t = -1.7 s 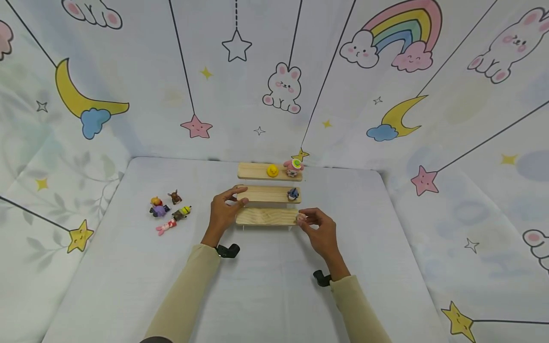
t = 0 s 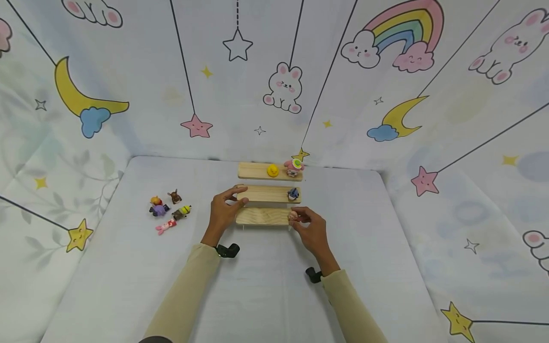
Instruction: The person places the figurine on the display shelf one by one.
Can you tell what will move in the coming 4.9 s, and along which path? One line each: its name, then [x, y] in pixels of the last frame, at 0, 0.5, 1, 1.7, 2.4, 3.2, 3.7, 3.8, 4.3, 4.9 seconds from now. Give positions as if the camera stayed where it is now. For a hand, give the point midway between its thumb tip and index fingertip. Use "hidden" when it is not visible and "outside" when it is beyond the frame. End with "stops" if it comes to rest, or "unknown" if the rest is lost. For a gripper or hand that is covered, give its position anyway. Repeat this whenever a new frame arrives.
left hand: [248, 195] [248, 195] [248, 195] [248, 195] [234, 195] [202, 192] [184, 189] [181, 190] [175, 194] [175, 196]
right hand: [292, 216] [301, 212] [300, 198] stops

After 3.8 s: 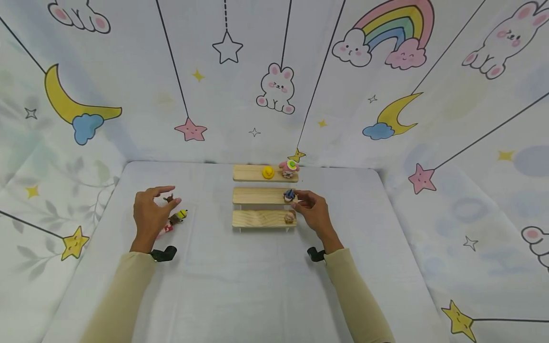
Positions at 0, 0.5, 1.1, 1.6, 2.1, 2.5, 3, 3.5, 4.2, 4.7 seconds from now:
brown reindeer figurine: [169, 199] [169, 199] [169, 199] [170, 200] [170, 199] [171, 193] [182, 178] [197, 169] [216, 164] [232, 165]
left hand: [176, 194] [170, 198] [170, 200] [170, 200] [170, 199] [172, 192] [183, 177] [198, 166] [218, 162] [234, 164]

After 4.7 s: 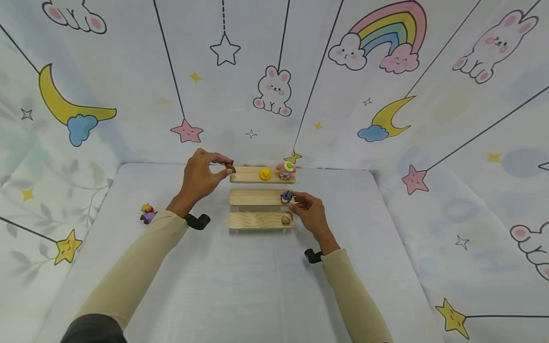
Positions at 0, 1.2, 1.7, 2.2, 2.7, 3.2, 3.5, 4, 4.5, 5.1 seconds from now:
brown reindeer figurine: [230, 167] [241, 171] stops
left hand: [232, 166] [245, 168] [243, 165] [231, 167] [217, 169] [202, 173] [192, 176] [177, 182] [157, 186] [171, 208]

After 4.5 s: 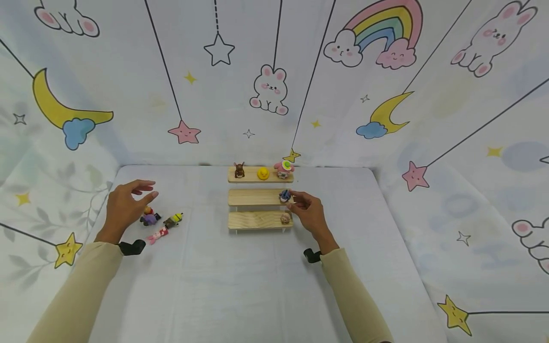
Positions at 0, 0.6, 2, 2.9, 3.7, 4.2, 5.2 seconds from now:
yellow and olive figurine: [174, 220] [174, 220] [177, 220] [184, 212] [198, 205] [204, 202] [227, 199]
left hand: [155, 188] [169, 210] [177, 217] [190, 212] [203, 204] [209, 200] [231, 196]

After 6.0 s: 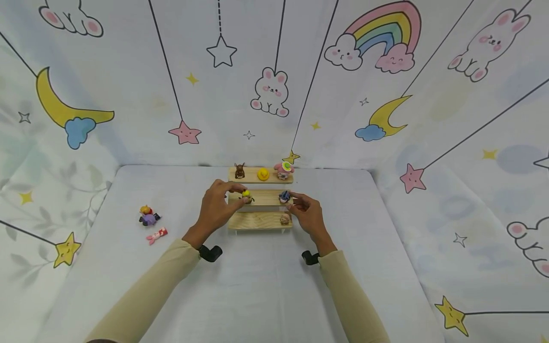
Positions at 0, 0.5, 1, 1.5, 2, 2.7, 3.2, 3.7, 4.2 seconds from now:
yellow and olive figurine: [246, 197] [255, 195] [261, 195] stops
left hand: [247, 194] [258, 193] [264, 192] [266, 192] [267, 193] [266, 193] [266, 192] [259, 191] [250, 191]

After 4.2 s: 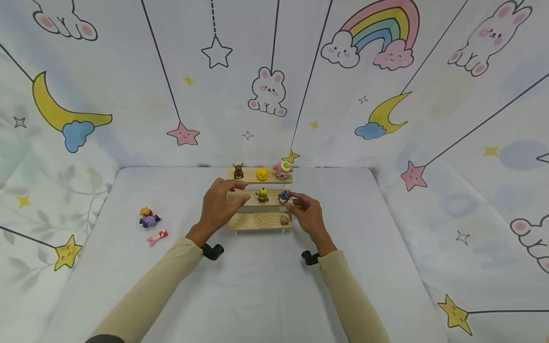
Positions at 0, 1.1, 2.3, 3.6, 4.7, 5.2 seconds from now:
left hand: [249, 192] [221, 191] [182, 193] [150, 200] [149, 218] [152, 219]

